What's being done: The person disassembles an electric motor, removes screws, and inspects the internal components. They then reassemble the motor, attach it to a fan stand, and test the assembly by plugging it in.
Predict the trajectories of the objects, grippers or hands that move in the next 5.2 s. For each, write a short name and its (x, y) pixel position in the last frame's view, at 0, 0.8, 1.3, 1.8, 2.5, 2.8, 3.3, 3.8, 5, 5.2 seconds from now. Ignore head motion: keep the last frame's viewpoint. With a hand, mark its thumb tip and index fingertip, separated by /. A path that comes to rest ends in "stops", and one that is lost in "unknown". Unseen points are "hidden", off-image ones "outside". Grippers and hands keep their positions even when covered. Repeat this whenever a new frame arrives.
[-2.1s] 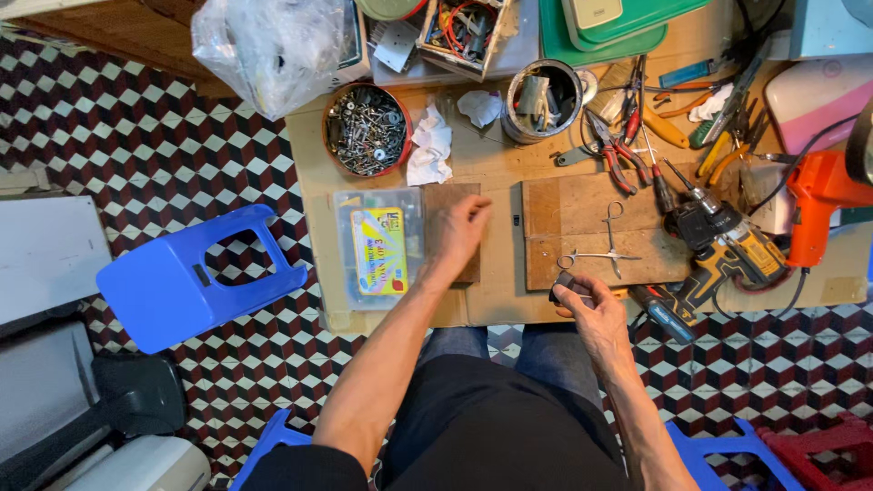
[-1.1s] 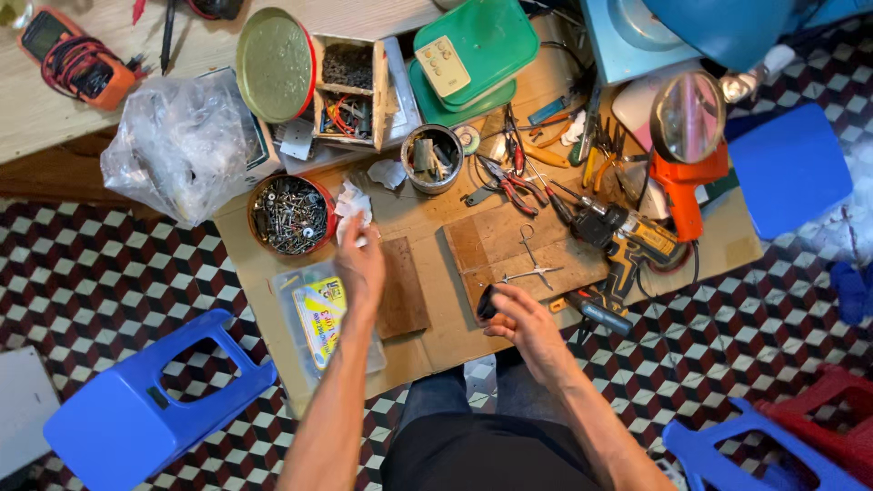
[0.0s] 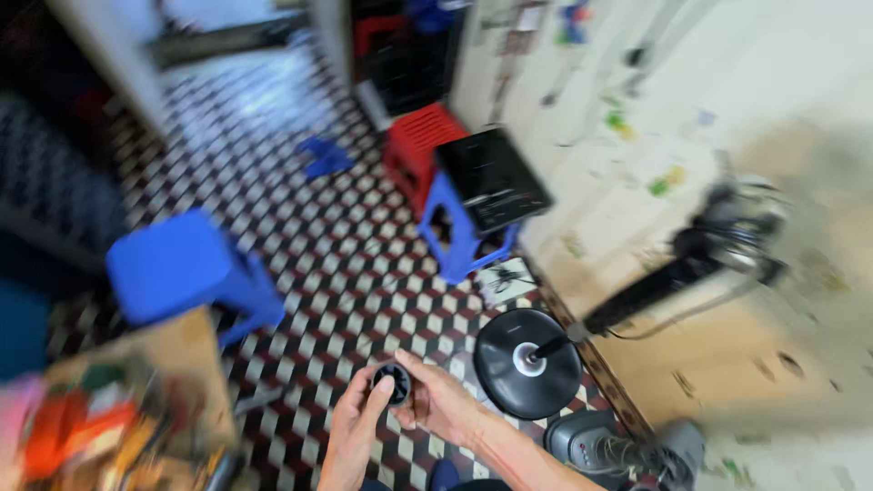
black round fan blade cap: (391, 383) (584, 250) (634, 189) (674, 150) (690, 134) (688, 135) (697, 137) (710, 139) stops
left hand: (386, 379)/(394, 370) (567, 246)/(569, 240) (643, 144)/(647, 150) (664, 144)/(688, 142) (689, 125)/(701, 136) (687, 126)/(697, 139) (699, 123)/(704, 144) (717, 121)/(707, 147) (718, 128)/(724, 147) (739, 120)/(714, 145)
right hand: (406, 351)/(385, 381) (586, 257)/(599, 257) (635, 191)/(653, 199) (670, 155)/(670, 166) (715, 151)/(726, 158) (718, 154)/(716, 157) (719, 151)/(723, 155) (712, 158)/(717, 162) (710, 161)/(710, 165) (710, 161)/(710, 165)

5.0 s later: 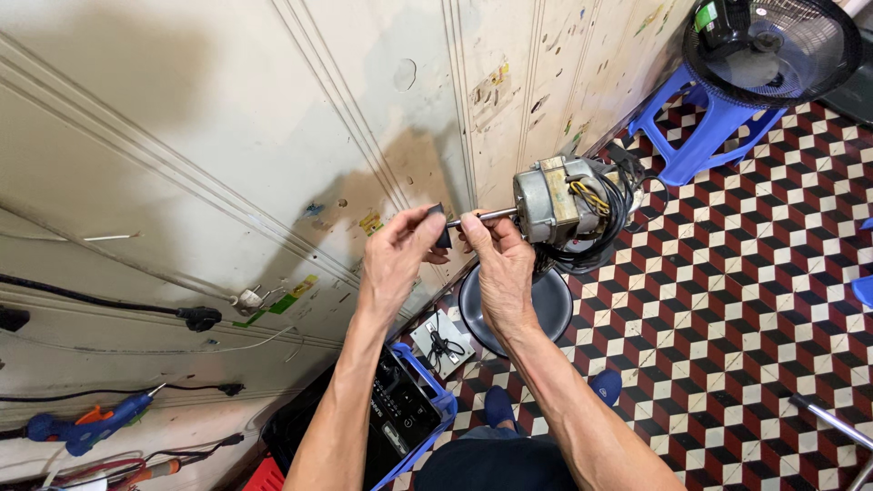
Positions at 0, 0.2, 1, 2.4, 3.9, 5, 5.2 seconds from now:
left hand: (436, 222)/(433, 202) (426, 197)/(435, 216) (423, 192)/(439, 206) (404, 194)/(444, 226) (450, 238)/(441, 206) (433, 225)/(433, 200) (446, 221)/(445, 222)

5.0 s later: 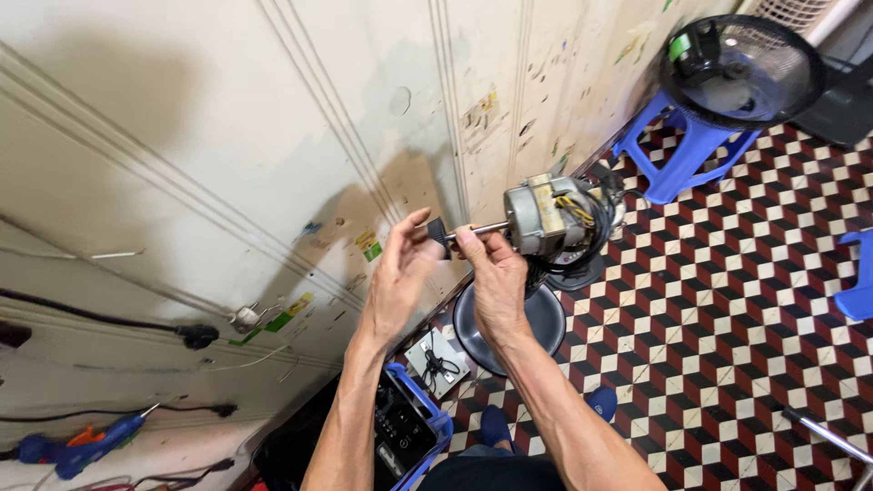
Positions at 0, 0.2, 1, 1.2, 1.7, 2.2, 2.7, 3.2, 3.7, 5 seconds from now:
left hand: (428, 240)/(428, 217) (440, 236)/(439, 238) (442, 239)/(437, 237) (439, 233)/(440, 244) (429, 222)/(442, 247) (405, 220)/(435, 266) (493, 309)/(561, 330) (726, 370)/(730, 363) outside outside
right hand: (465, 235)/(458, 234) (466, 234)/(460, 235) (465, 235)/(453, 236) (464, 234)/(454, 235) (462, 238)/(453, 230) (535, 311)/(528, 287) (691, 312)/(615, 309) (839, 419)/(805, 415) outside outside

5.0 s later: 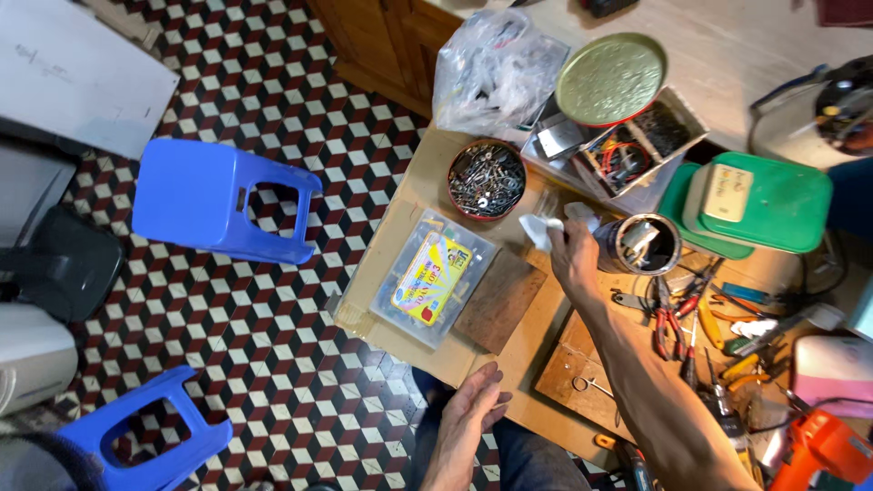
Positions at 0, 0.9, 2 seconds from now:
crumpled white tissue: (540, 230) (590, 392) (632, 376)
left hand: (492, 384)/(493, 368) (550, 384)/(562, 374) (593, 345)/(597, 322)
right hand: (552, 226)/(556, 227) (582, 376)/(547, 385) (609, 344)/(594, 342)

